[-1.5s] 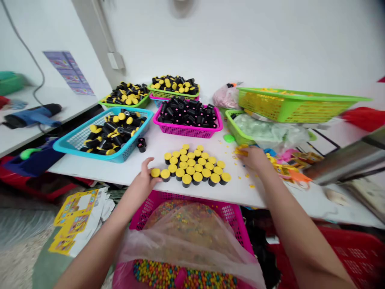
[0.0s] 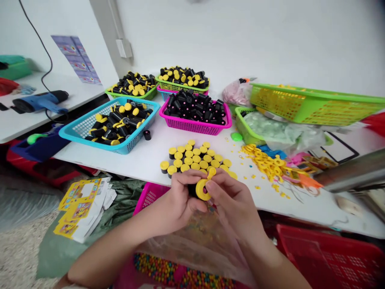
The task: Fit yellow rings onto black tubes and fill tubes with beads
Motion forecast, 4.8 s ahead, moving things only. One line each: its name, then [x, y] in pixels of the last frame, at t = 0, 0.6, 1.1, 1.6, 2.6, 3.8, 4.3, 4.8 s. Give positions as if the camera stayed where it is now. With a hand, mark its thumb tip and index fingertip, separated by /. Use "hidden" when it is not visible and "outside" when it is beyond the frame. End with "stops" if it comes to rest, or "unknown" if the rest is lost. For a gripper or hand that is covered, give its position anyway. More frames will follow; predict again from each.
black tube with yellow cap: [196, 190] [196, 194] [196, 205] [201, 206] [200, 208] hidden hidden hidden
yellow ring with tab: [204, 189] [199, 192] [198, 193] [200, 194] [201, 198] hidden hidden hidden
left hand: [206, 204]/[200, 184] [194, 192]/[192, 184] [198, 177]/[201, 185] [198, 177]/[209, 190] [195, 180]/[204, 190] unknown
right hand: [208, 182]/[207, 186] [202, 187]/[203, 178] [196, 214]/[202, 188] [202, 210]/[203, 191] [201, 217]/[203, 194] [237, 146]/[233, 144] [250, 147]/[249, 148] [246, 151]/[244, 147]

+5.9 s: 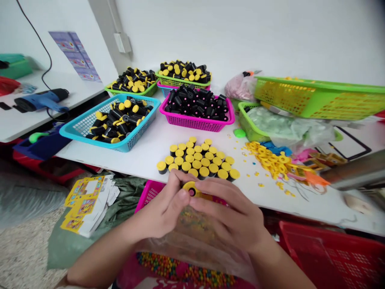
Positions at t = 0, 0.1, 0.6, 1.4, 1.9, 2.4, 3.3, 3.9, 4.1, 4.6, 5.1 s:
black tube: [190, 191] [190, 192] [196, 200] [206, 212] [190, 209] [157, 169] hidden hidden hidden hidden hidden
yellow ring with tab: [191, 189] [191, 190] [197, 192] [209, 212] hidden hidden hidden hidden hidden hidden hidden
bunch of yellow-capped black tubes: [196, 169] [196, 169] [196, 169] [196, 169] [196, 169] [196, 170] [193, 175] [192, 173] [192, 174] [105, 122] [102, 127]
left hand: [184, 192]/[193, 186] [182, 182]/[192, 183] [194, 177]/[193, 177] [197, 205]/[205, 184] [195, 222]/[194, 198] [168, 176]/[157, 160] [190, 196]/[194, 159] [185, 196]/[193, 160] [184, 197]/[192, 160] [105, 144]/[109, 108] [94, 118]/[93, 111]
right hand: [202, 211]/[191, 203] [193, 213]/[190, 198] [205, 203]/[194, 190] [222, 224]/[214, 199] [197, 222]/[188, 176] [221, 186]/[239, 159] [192, 190]/[196, 158] [191, 188]/[195, 159] [191, 187]/[193, 159] [107, 142]/[111, 108] [109, 136]/[103, 122]

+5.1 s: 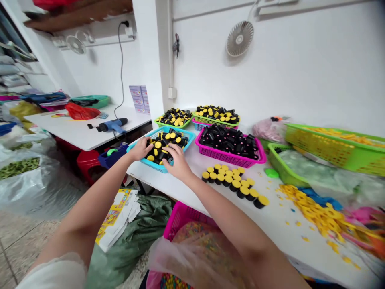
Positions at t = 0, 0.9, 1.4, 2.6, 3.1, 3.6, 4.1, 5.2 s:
bunch of yellow-capped black tubes: [232, 182] [233, 178] [225, 182] [165, 134] [164, 144] hidden hidden hidden
left hand: [152, 143]/[150, 138] [217, 187]/[226, 162] [216, 191]/[228, 173] [164, 135]/[166, 124] [161, 137]/[165, 129] [224, 183]/[225, 159] [229, 176]/[233, 161] [206, 138]/[206, 133]
right hand: [165, 159]/[163, 149] [242, 200]/[244, 168] [227, 202]/[230, 170] [160, 147]/[173, 125] [204, 145]/[206, 138] [236, 181]/[242, 164] [226, 172]/[223, 162] [225, 179]/[217, 176]

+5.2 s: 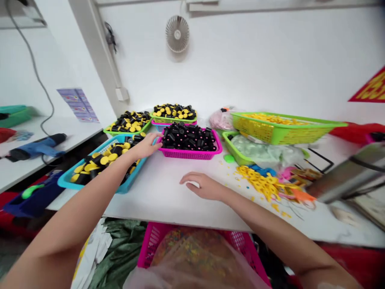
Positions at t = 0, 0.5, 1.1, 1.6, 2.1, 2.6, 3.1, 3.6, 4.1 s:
left hand: [161, 144]/[162, 137] [189, 169]/[187, 155] [227, 171]/[219, 163] [231, 174]/[230, 165] [184, 155]/[184, 147] [180, 155]/[181, 152] [177, 154]/[174, 150] stops
right hand: [187, 185]/[179, 184] [217, 190]/[215, 179] [239, 216]/[229, 200] [252, 212]/[242, 195] [226, 179]/[222, 173] [198, 147]/[198, 140] [181, 150]/[169, 140] [180, 148]/[172, 140] [179, 145]/[175, 138]

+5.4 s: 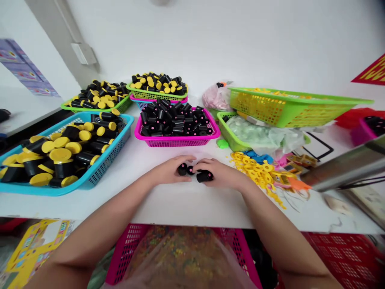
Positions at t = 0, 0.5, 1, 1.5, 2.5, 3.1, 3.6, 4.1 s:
handful of black tubes: [192, 171] [192, 170] [188, 168] [187, 168] [185, 170] stops
black tube: hidden [203, 165] [207, 157] [201, 159] [195, 154] [191, 162] stops
black tube: hidden [202, 177] [202, 177] [202, 177] [202, 177] [202, 177] [188, 149] [170, 162]
left hand: [190, 178]/[195, 160] [190, 163]/[194, 157] [185, 155]/[192, 157] [183, 148]/[190, 157] [182, 155]/[192, 156] [183, 150]/[188, 151] [171, 140]/[180, 148] [167, 143]/[181, 147]
right hand: [206, 182]/[192, 173] [197, 171]/[194, 152] [203, 162]/[204, 153] [200, 161]/[195, 155] [199, 163]/[196, 153] [204, 177]/[199, 166] [193, 151]/[191, 141] [190, 144]/[185, 148]

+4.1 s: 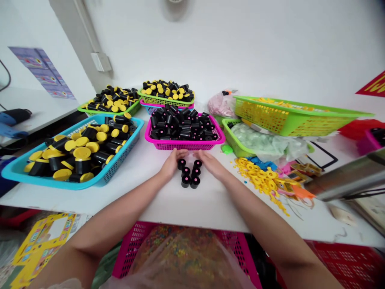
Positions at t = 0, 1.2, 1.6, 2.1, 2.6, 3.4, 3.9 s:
handful of black tubes: [190, 173] [211, 174] [215, 174] [217, 176] [227, 180] stops
black tube: [195, 182] [195, 182] [206, 197] [220, 187] hidden hidden hidden
left hand: [176, 147]/[188, 151] [203, 155]/[206, 149] [194, 157]/[200, 152] [202, 159]/[208, 156] [213, 164]/[212, 156] [194, 143]/[194, 135] [187, 122]/[183, 114]
right hand: [198, 148]/[192, 151] [220, 153]/[210, 149] [205, 206]/[208, 190] [220, 193]/[225, 177] [244, 172]/[238, 164] [245, 188]/[246, 180] [244, 187]/[246, 181]

